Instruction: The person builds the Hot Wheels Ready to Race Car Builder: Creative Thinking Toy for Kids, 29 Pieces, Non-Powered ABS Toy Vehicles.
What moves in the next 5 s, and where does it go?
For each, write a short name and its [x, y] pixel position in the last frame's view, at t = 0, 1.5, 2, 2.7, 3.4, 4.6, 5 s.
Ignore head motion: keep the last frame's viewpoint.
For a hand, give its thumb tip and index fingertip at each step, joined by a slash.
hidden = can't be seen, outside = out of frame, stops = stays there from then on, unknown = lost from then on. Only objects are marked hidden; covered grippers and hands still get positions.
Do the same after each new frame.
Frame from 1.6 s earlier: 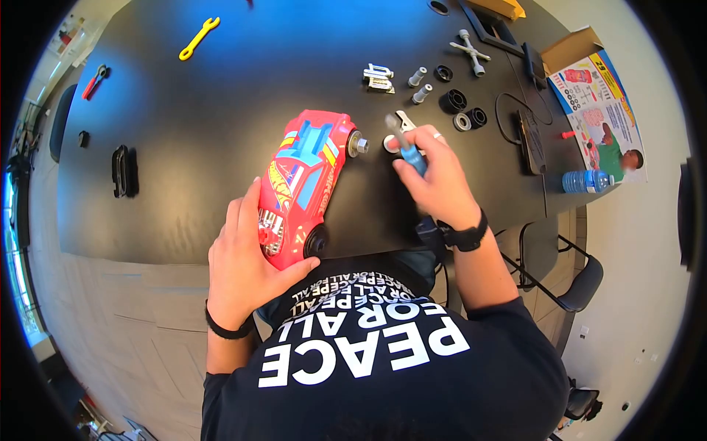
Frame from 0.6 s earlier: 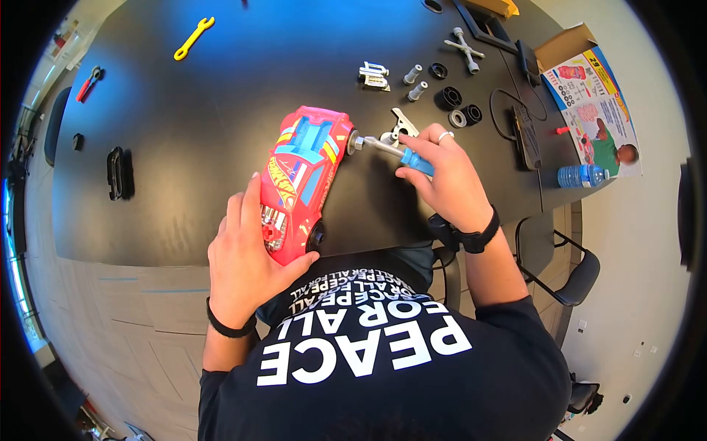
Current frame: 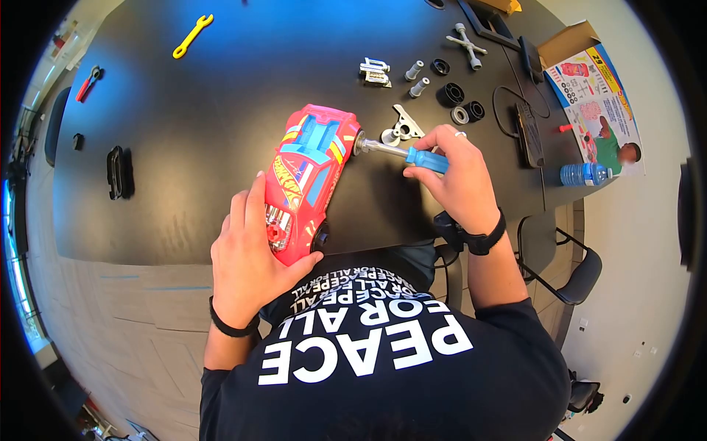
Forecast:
red toy race car: [308, 181] [309, 183] [310, 182] [301, 175] [307, 178] [302, 202] [292, 193]
blue-handled toy screwdriver: [408, 155] [401, 161] [402, 162] [399, 168] [487, 126] [391, 186] [476, 140]
black toy wheel: [450, 95] [450, 95] [450, 95] [450, 95] [450, 95] [340, 178] [323, 180]
gray toy bolt: [362, 143] [364, 144] [363, 145] [351, 141] [290, 108] hidden hidden
left hand: [310, 250]/[262, 171] [309, 250]/[263, 172] [308, 251]/[264, 173] [298, 246]/[256, 166] [256, 218]/[256, 142] [273, 252]/[271, 212] [265, 254]/[256, 209]
right hand: [411, 169]/[424, 146] [404, 162]/[415, 127] [407, 155]/[409, 128] [394, 177]/[399, 163] [476, 123]/[484, 110] [348, 203]/[345, 148] [451, 134]/[461, 113]

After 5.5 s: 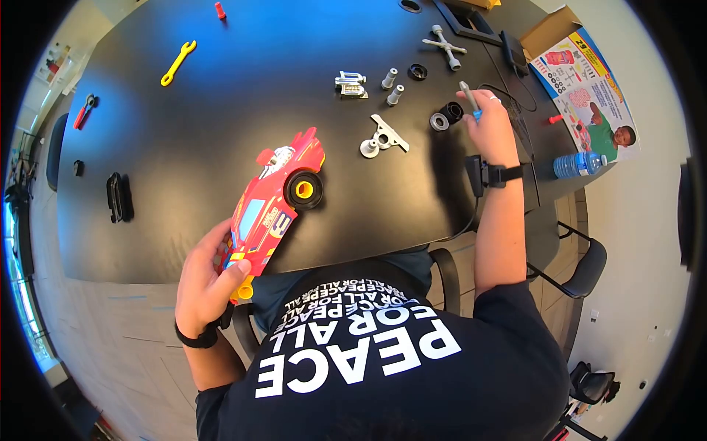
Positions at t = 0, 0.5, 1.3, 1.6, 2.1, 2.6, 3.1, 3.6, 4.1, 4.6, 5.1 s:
blue-handled toy screwdriver: [474, 108] [450, 83] [464, 96] [424, 142] [365, 175] [353, 179] [349, 186] [482, 118] [405, 133] [420, 111] [357, 169]
black spoked hubcap: [416, 72] [416, 72] [430, 89] [388, 138] [314, 187] [308, 183] [305, 183] [305, 178] [304, 177] [307, 179] [313, 183]
gray toy bolt: [394, 95] [394, 95] [394, 95] [394, 95] [394, 95] [394, 95] [394, 95] [394, 95] [394, 95] [398, 102] [314, 186]
right hand: [463, 114]/[461, 91] [436, 88]/[439, 68] [438, 80]/[434, 70] [392, 132]/[390, 115] [317, 177]/[321, 166] [305, 180]/[320, 164] [302, 208]/[304, 162] [463, 116]/[469, 99] [386, 144]/[386, 116] [389, 115]/[388, 94] [326, 182]/[320, 168]

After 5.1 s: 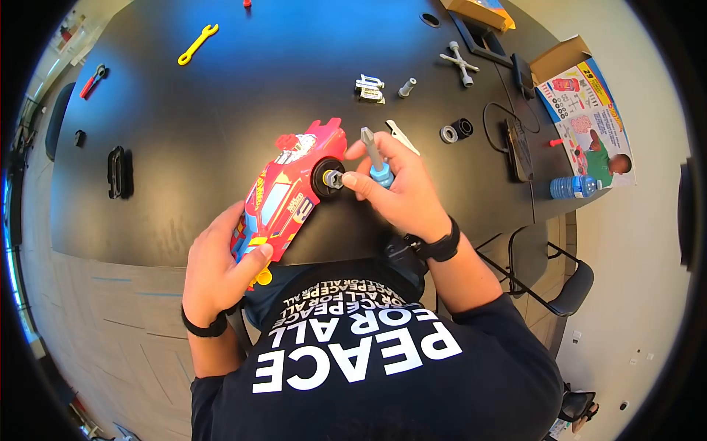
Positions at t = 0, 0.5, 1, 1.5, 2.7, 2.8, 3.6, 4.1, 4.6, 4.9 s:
red toy race car: [289, 194] [277, 181] [285, 183] [287, 182] [290, 184] [290, 184] [293, 181] [294, 184] [287, 174] [284, 175]
blue-handled toy screwdriver: [379, 168] [388, 187] [376, 194] [375, 194] [374, 200] [374, 199] [472, 129] [485, 125] [383, 232] [338, 251]
black toy wheel: [327, 178] [319, 168] [329, 175] [332, 175] hidden hidden hidden hidden [320, 130] [315, 127]
black toy wheel: [462, 128] [462, 128] [462, 128] [462, 128] [462, 128] [462, 128] [462, 128] [469, 125] [337, 230] [295, 245]
black spoked hubcap: [329, 178] [323, 168] hidden hidden hidden hidden hidden hidden [322, 129] [317, 126]
gray toy bolt: [335, 180] [328, 171] [336, 179] [336, 179] [336, 179] [336, 180] [336, 182] [337, 180] [324, 128] [319, 126]
left hand: [268, 247]/[249, 206] [267, 236]/[229, 190] [279, 242]/[235, 191] [283, 243]/[237, 189] [282, 244]/[241, 191] [282, 246]/[241, 191] [280, 240]/[244, 184] [279, 256]/[244, 177] [318, 261]/[248, 175] [315, 278]/[247, 172]
right hand: [347, 177]/[342, 163] [390, 201]/[389, 178] [377, 191]/[388, 153] [375, 195]/[389, 154] [369, 202]/[377, 169] [367, 204]/[375, 173] [457, 133]/[468, 110] [468, 123]/[472, 110] [338, 252]/[325, 204] [311, 259]/[293, 217]

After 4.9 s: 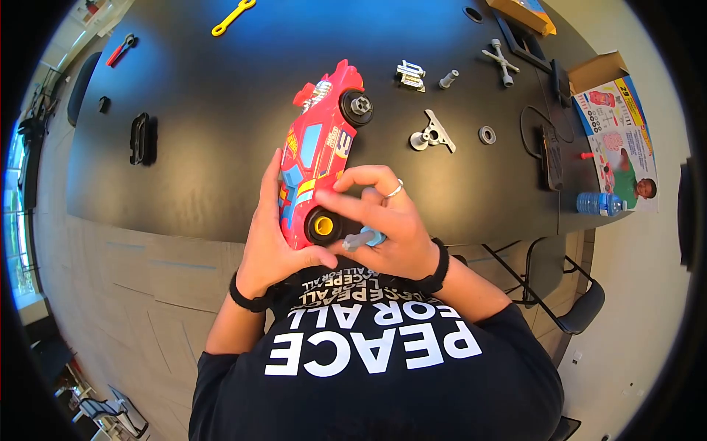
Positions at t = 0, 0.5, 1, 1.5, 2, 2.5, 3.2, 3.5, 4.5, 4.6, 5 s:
red toy race car: [318, 152] [316, 153] [309, 155] [310, 143] [308, 149] [302, 152] [296, 150] [299, 150] [302, 153] [294, 153] [306, 155]
blue-handled toy screwdriver: [367, 237] [500, 133] [506, 138] [312, 212] [320, 235] [325, 226] [478, 141] [455, 99] [397, 201] [399, 202] [389, 219]
black toy wheel: [356, 107] [349, 105] [342, 103] [342, 106] [353, 111] [334, 102] [324, 99] [327, 101] [336, 107] [328, 106] [342, 120]
black toy wheel: [324, 226] [305, 223] [295, 222] [291, 229] [287, 222] [284, 223] [286, 219] [290, 222] [327, 218] [322, 214] [336, 218]
black spoked hubcap: [358, 106] [352, 104] [344, 102] [346, 104] [356, 109] [337, 100] [327, 96] [329, 99] [340, 105] [332, 105] hidden
gray ring hubcap: [487, 135] [487, 135] [466, 130] [289, 230] [283, 225] [285, 223] [289, 220] [293, 222] [332, 218] [327, 214] [339, 218]
gray toy bolt: [360, 106] [353, 103] [346, 100] [348, 102] [358, 109] [340, 98] [328, 95] [330, 98] [343, 105] [335, 105] [346, 118]
gray toy bolt: [447, 79] [447, 79] [447, 79] [447, 79] [447, 79] [447, 79] [447, 79] [450, 77] [343, 217] [337, 214] [348, 218]
left hand: [341, 263]/[278, 146] [313, 262]/[279, 149] [311, 246]/[276, 152] [316, 247]/[279, 148] [314, 250]/[282, 146] [324, 236]/[269, 142] [315, 241]/[261, 146] [322, 241]/[262, 144] [340, 229]/[262, 139] [331, 226]/[257, 142] [328, 225]/[274, 141]
right hand: [337, 243]/[324, 197] [481, 139]/[493, 118] [475, 130]/[473, 117] [295, 225]/[286, 210] [307, 233]/[279, 229] [304, 234]/[280, 215] [450, 137]/[461, 130] [442, 99]/[441, 75] [373, 222]/[383, 198] [394, 215]/[380, 182] [398, 230]/[383, 206]

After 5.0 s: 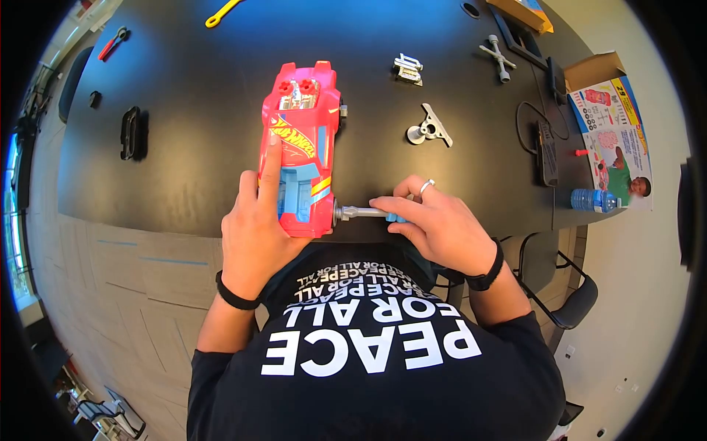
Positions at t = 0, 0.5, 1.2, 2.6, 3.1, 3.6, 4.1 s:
red toy race car: [302, 148] [299, 145] [306, 146] [311, 150] [313, 150] [311, 149] [327, 158]
blue-handled toy screwdriver: [387, 214] [391, 206] [390, 212] [385, 226] [377, 226] [384, 224] [383, 235]
gray toy bolt: [344, 110] [341, 104] [349, 109] [356, 115] [357, 119] [357, 114] [374, 132]
gray toy bolt: [345, 213] [344, 207] [348, 211] [347, 219] [345, 218] [345, 218] [351, 231]
left hand: [324, 220]/[269, 134] [320, 215]/[267, 131] [324, 209]/[276, 133] [327, 214]/[282, 137] [327, 215]/[286, 137] [329, 214]/[281, 135] [333, 226]/[300, 144]
right hand: [396, 225]/[381, 200] [404, 211]/[391, 178] [392, 213]/[391, 170] [373, 231]/[379, 214] [371, 229]/[372, 233] [376, 224]/[375, 217] [370, 244]/[364, 235]

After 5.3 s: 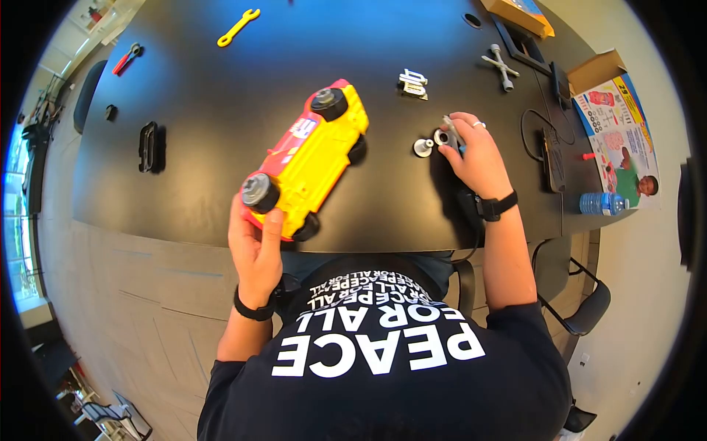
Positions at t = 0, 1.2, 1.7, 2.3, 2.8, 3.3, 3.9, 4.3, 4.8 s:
red toy race car: [309, 160] [318, 145] [314, 145] [317, 142] [307, 143] [294, 145] stops
blue-handled toy screwdriver: [457, 137] [365, 196] [446, 177] [383, 192] [378, 178] [370, 201] [355, 195] [358, 204] [358, 205]
black toy wheel: [329, 104] [296, 99] [290, 96] [293, 94] [286, 94] [279, 94] [293, 93] stops
black toy wheel: [262, 194] [288, 199] [274, 194] [280, 193] [276, 195] [274, 197] [284, 200] [283, 200] [288, 203]
black spoked hubcap: [325, 99] hidden hidden hidden hidden [271, 93] [287, 91] stops
gray ring hubcap: [256, 190] [279, 200] [265, 194] [271, 191] [267, 194] [263, 197] [276, 199] stops
gray toy bolt: [324, 97] [284, 99] [279, 95] [282, 93] [275, 92] [268, 92] [285, 90] stops
gray toy bolt: [253, 189] [275, 200] [261, 194] [267, 190] [263, 193] [259, 197] [272, 199] stops
gray T-shaped bracket: [446, 136] [317, 213] [307, 211] [313, 210] [307, 216] [296, 218] [299, 219] stops
gray wide-flanged bolt: [423, 147] [423, 147] [423, 147] [337, 204] [312, 200] [309, 201] [312, 208] stops
left hand: [275, 205]/[264, 180] [329, 222]/[315, 187] [315, 209]/[309, 182] [324, 206]/[309, 176] [317, 209]/[295, 182] [309, 208]/[281, 182] [313, 212]/[284, 193] [315, 215]/[285, 195] [319, 217]/[285, 199]
right hand: [444, 144]/[448, 123] [329, 206]/[335, 184] [417, 170]/[414, 153] [354, 198]/[337, 188] [358, 194]/[364, 170] [372, 217]/[376, 196] [375, 195]/[363, 183] [374, 207]/[371, 177] [363, 207]/[356, 166]

